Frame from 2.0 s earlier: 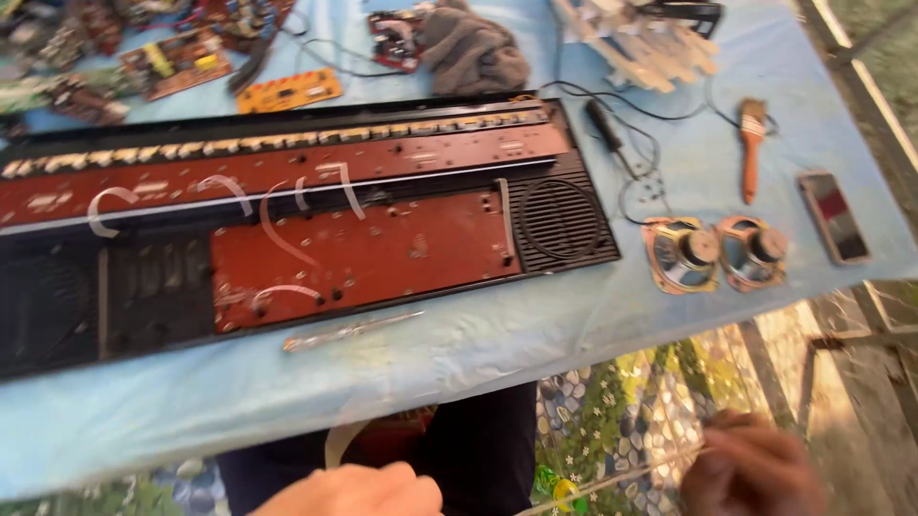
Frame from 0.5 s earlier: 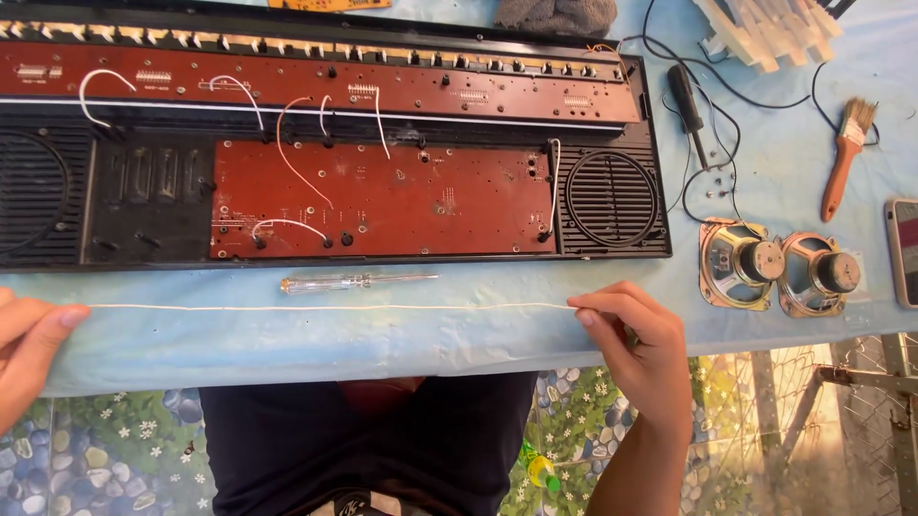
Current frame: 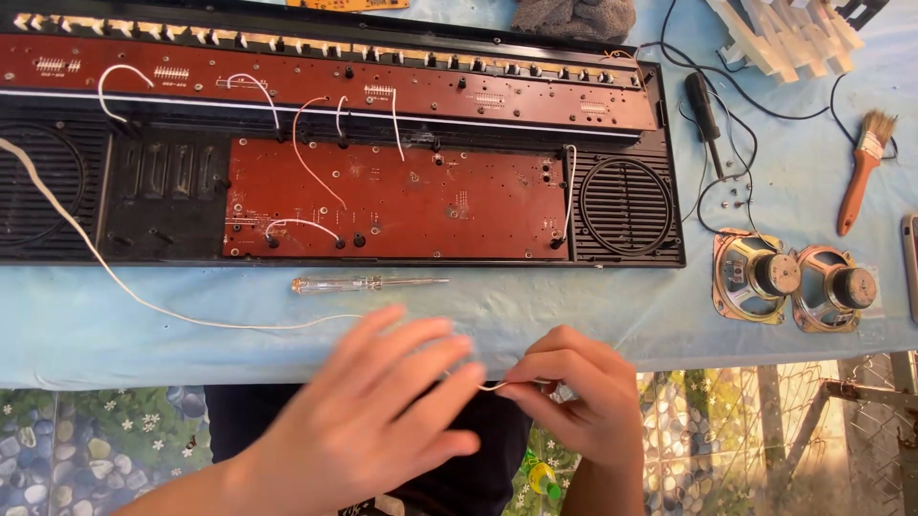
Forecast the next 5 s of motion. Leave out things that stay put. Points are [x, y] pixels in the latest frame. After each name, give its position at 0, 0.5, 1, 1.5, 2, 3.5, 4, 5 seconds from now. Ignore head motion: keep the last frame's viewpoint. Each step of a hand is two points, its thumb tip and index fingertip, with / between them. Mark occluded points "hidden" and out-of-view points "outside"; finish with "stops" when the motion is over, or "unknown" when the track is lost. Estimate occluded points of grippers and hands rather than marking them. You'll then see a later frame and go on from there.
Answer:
long white wire: [194, 321] [74, 397] [27, 367] [123, 255] [169, 230] [304, 230] stops
clear-handled screwdriver with brass cap: [364, 284] [364, 284] [356, 284] [698, 215] [559, 170] [700, 148] [543, 154] [527, 158]
left hand: [464, 445]/[462, 379] [375, 395]/[373, 391] [283, 261]/[303, 261] [449, 105]/[450, 127] [432, 138]/[429, 130] [387, 215]/[419, 226] [430, 202]/[439, 209] [429, 202]/[442, 203]
right hand: [503, 381]/[517, 380] [406, 375]/[407, 372] [367, 293]/[368, 282] [667, 218]/[655, 171] [522, 112]/[512, 129] [725, 134]/[692, 140] [602, 121]/[529, 178] [576, 134]/[506, 181]

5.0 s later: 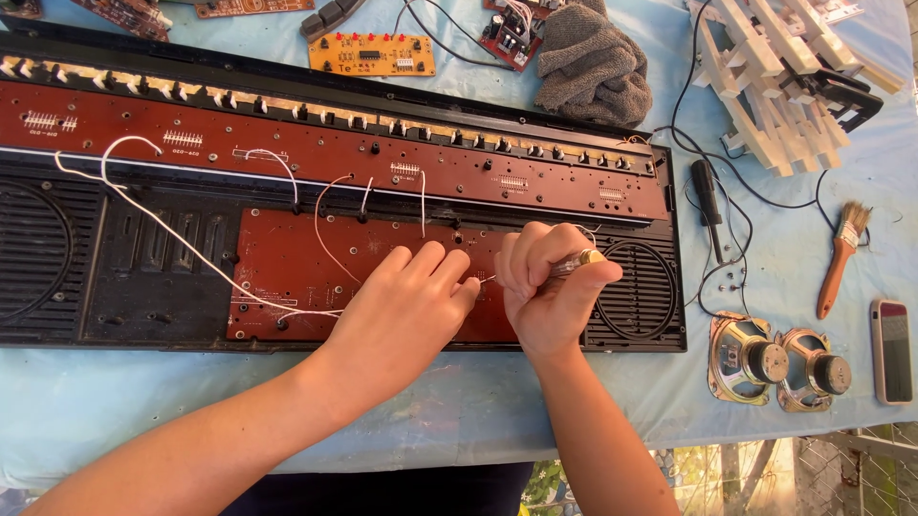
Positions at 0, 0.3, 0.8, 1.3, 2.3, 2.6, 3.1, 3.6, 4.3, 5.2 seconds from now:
clear-handled screwdriver with brass cap: [562, 268] [559, 268] [555, 271] [549, 257] [562, 257] [562, 258] [566, 262] [570, 261] [568, 259] [517, 292]
right hand: [623, 267]/[539, 288] [618, 269]/[536, 286] [612, 274]/[535, 287] [601, 266]/[529, 279] [626, 260]/[545, 271] [625, 264]/[543, 273] [631, 270]/[550, 272] [635, 266]/[557, 271] [633, 265]/[554, 271] [571, 312]/[503, 309]

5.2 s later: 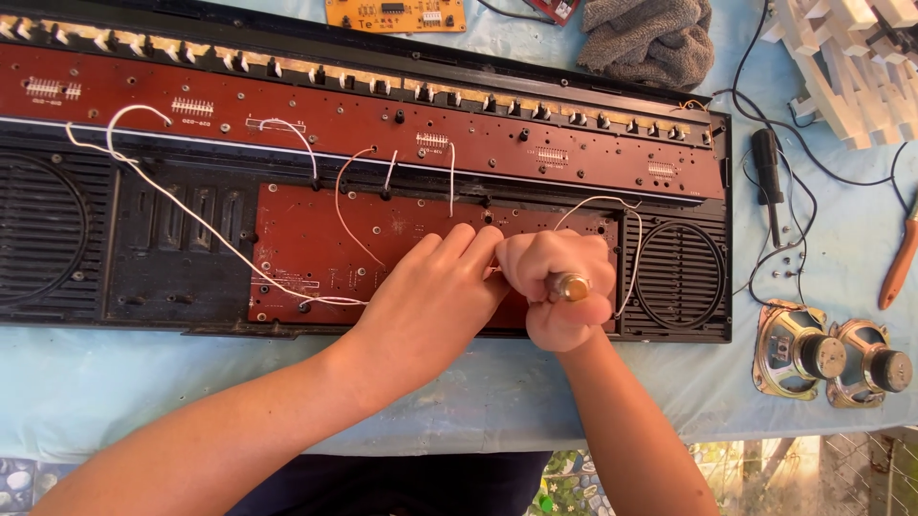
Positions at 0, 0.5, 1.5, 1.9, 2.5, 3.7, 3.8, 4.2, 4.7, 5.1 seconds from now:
clear-handled screwdriver with brass cap: [556, 282] [557, 265] [587, 244] [611, 257] [600, 262] [622, 259] [624, 258] [620, 258] [607, 259] [620, 249]
right hand: [620, 309]/[538, 298] [614, 282]/[540, 294] [644, 255]/[560, 269] [693, 267]/[585, 275] [679, 278]/[574, 283] [708, 273]/[602, 277] [708, 273]/[601, 276] [706, 272]/[599, 277] [685, 270]/[583, 273] [704, 265]/[595, 270]

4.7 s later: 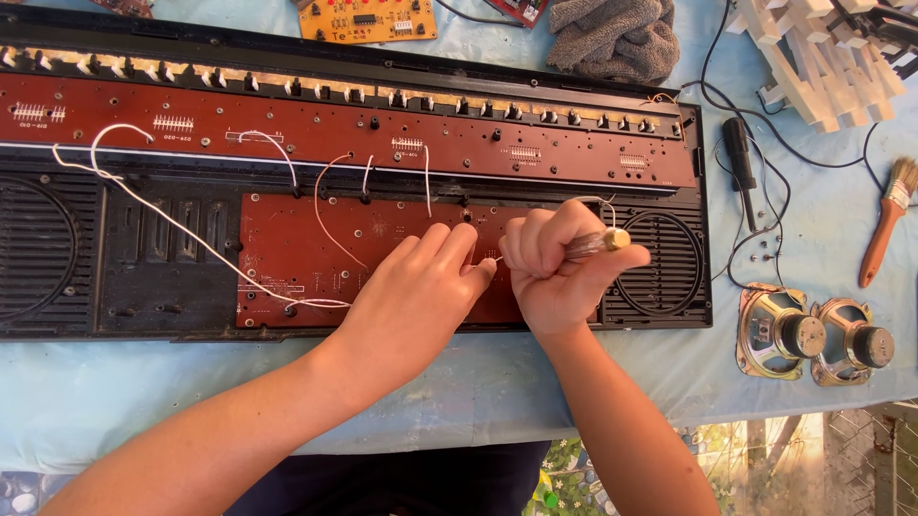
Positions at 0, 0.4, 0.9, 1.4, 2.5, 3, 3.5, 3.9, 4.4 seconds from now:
long white wire: [327, 304] [326, 304] [325, 309] [318, 308] [327, 301] [326, 298] [318, 287] [322, 298] [321, 300]
clear-handled screwdriver with brass cap: [574, 249] [585, 239] [518, 246] [524, 256] [537, 257] [583, 248] [594, 246] stops
left hand: [463, 269]/[481, 269] [461, 268]/[479, 271] [418, 270]/[446, 272] [465, 250]/[448, 265] [430, 271]/[463, 278] [456, 264]/[463, 278] [453, 268]/[462, 287] [445, 274]/[467, 286] [481, 277]/[488, 270]
right hand: [646, 255]/[554, 265] [662, 250]/[563, 260] [516, 240]/[501, 227] [528, 248]/[510, 235] [533, 247]/[526, 239] [677, 262]/[569, 252] [689, 260]/[578, 254] stops

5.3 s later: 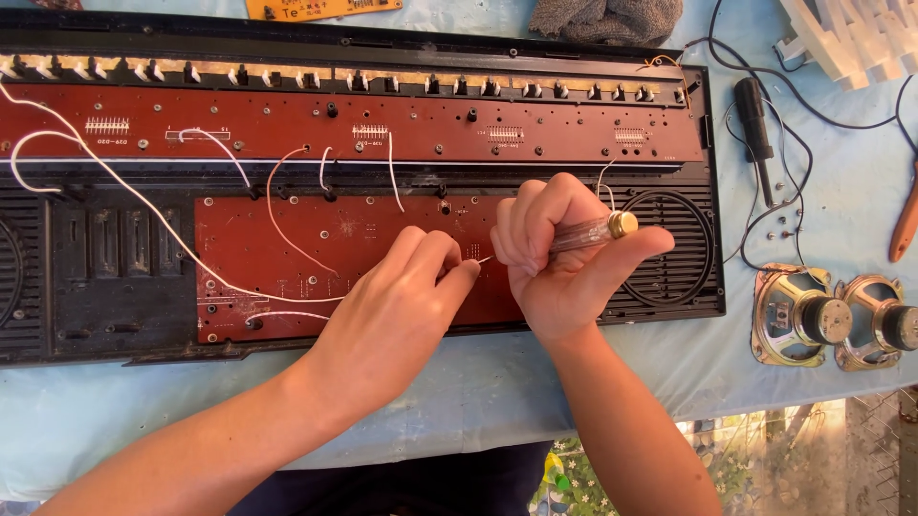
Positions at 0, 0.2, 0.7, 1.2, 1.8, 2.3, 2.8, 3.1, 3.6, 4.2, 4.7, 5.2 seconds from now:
clear-handled screwdriver with brass cap: [562, 238] [575, 241] [574, 229] [573, 225] [564, 241] [554, 244] [527, 263] [523, 269] [542, 247] [581, 238] [537, 280] [606, 233]
left hand: [445, 279]/[452, 278] [435, 282]/[463, 269] [450, 279]/[472, 259] [438, 275]/[454, 287] [451, 273]/[456, 283] [463, 272]/[460, 284] [431, 281]/[455, 292] [435, 287]/[457, 290] [444, 279]/[460, 284] [450, 277]/[477, 261] [452, 275]/[457, 277] [427, 280]/[462, 275]
right hand: [659, 244]/[543, 254] [683, 254]/[557, 256] [670, 222]/[556, 246] [670, 218]/[559, 238] [661, 243]/[547, 258] [639, 251]/[534, 263] [577, 289]/[517, 280] [568, 291]/[515, 281] [605, 263]/[531, 272] [676, 255]/[566, 257] [605, 303]/[526, 288] [701, 250]/[581, 256]

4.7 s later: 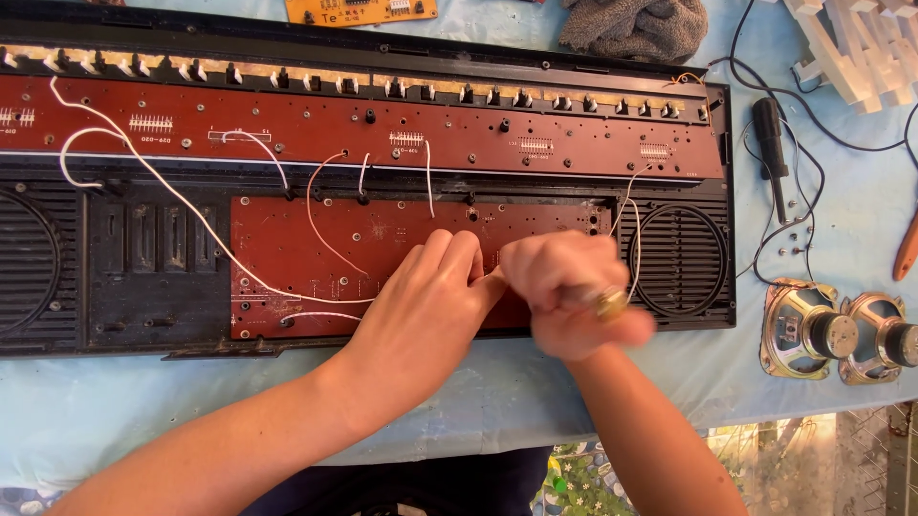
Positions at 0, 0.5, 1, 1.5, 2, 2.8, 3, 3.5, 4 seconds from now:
clear-handled screwdriver with brass cap: [574, 295] [641, 253] [616, 254] [592, 260] [618, 247] [562, 237] [540, 229] [563, 207] [563, 221]
left hand: [479, 284]/[483, 286] [454, 287]/[488, 284] [467, 287]/[498, 273] [471, 285]/[491, 278] [470, 286]/[501, 267] [468, 286]/[483, 291] [451, 293]/[481, 293] [467, 287]/[495, 275] [475, 289]/[492, 283]
right hand: [647, 323]/[557, 301] [738, 276]/[612, 273] [714, 265]/[596, 271] [673, 275]/[571, 275] [711, 254]/[596, 265] [623, 240]/[549, 263] [578, 217]/[537, 260] [620, 190]/[549, 242] [573, 224]/[532, 258]

